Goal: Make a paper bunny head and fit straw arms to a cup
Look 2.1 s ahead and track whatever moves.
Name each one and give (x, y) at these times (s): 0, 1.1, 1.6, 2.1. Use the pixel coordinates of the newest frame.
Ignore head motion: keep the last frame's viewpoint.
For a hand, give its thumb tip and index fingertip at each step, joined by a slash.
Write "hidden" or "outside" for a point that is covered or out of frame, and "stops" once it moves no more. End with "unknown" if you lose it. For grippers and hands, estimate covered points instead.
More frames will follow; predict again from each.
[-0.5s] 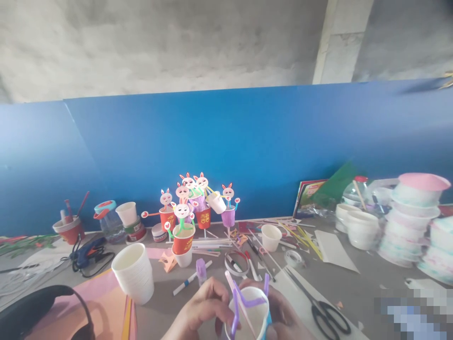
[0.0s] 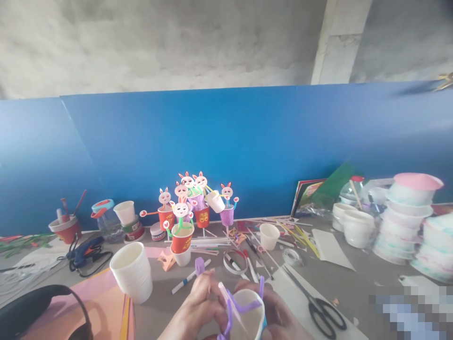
blue paper cup with purple straw arms: (246, 316) (248, 313) (246, 312) (232, 310)
left hand: outside/(226, 339) outside/(231, 335) (226, 338)/(229, 308) (214, 302)/(220, 270)

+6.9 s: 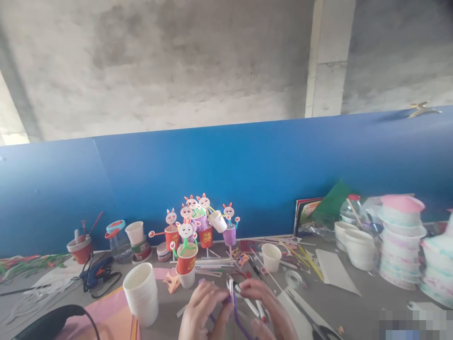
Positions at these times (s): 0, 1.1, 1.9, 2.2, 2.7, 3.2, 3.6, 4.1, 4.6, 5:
blue paper cup with purple straw arms: (239, 328) outside outside outside outside outside outside outside outside outside
left hand: (228, 302)/(233, 305) (225, 309)/(227, 321) (226, 306)/(233, 312) (227, 307)/(234, 313) (226, 306)/(230, 318) (226, 307)/(231, 311) stops
right hand: (252, 323)/(243, 301) (233, 302)/(237, 316) (238, 304)/(237, 309) (240, 308)/(238, 310) (239, 311)/(237, 314) (239, 310)/(237, 312) (238, 315)/(235, 309) (238, 317)/(237, 314) (237, 319)/(240, 318) (242, 314)/(239, 314)

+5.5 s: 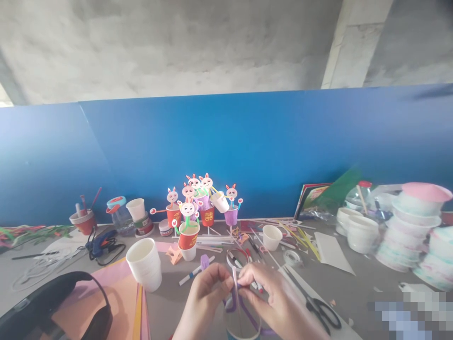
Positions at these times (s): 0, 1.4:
left hand: (234, 277)/(227, 287) (237, 287)/(236, 287)

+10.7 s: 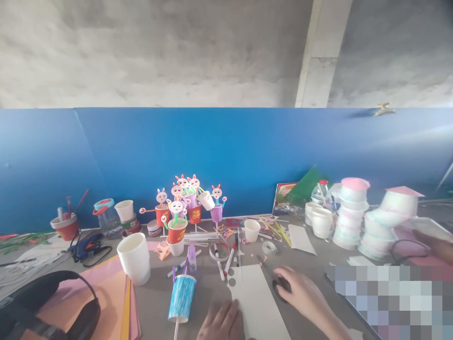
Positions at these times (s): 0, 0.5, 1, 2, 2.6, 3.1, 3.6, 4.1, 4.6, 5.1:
short white paper cup: (252, 230) (252, 230) (252, 239) (244, 300) (243, 301) (242, 301) (242, 300) (242, 300) (241, 298) (243, 301)
white paper sheet with round cutouts: (256, 302) (250, 301) (242, 300) (239, 326) stops
right hand: (282, 283)/(274, 275) (260, 238)/(256, 226) (251, 243)/(250, 224) (244, 313)/(241, 271) (242, 315)/(238, 275) (241, 315)/(237, 274) (240, 315)/(236, 274) (241, 317)/(237, 275) (241, 316)/(236, 273) (248, 324)/(239, 269)

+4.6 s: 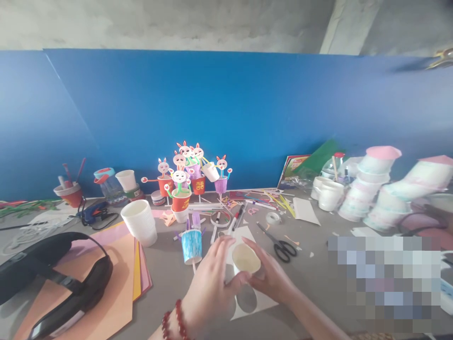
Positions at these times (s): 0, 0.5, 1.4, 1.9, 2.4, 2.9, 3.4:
black pen: (251, 202) (251, 202) (241, 203) (260, 209) (256, 212) (252, 211) hidden
left hand: (241, 274)/(238, 246) (246, 275)/(249, 245) (249, 262)/(250, 247) (252, 277)/(252, 247) (249, 280)/(252, 247) (251, 279)/(252, 247) (253, 277)/(252, 247)
right hand: (245, 274)/(241, 240) (251, 281)/(243, 237) (238, 205)/(239, 203) (252, 201)/(249, 207) (247, 211)/(249, 218) (247, 212)/(250, 219) (244, 212)/(244, 217)

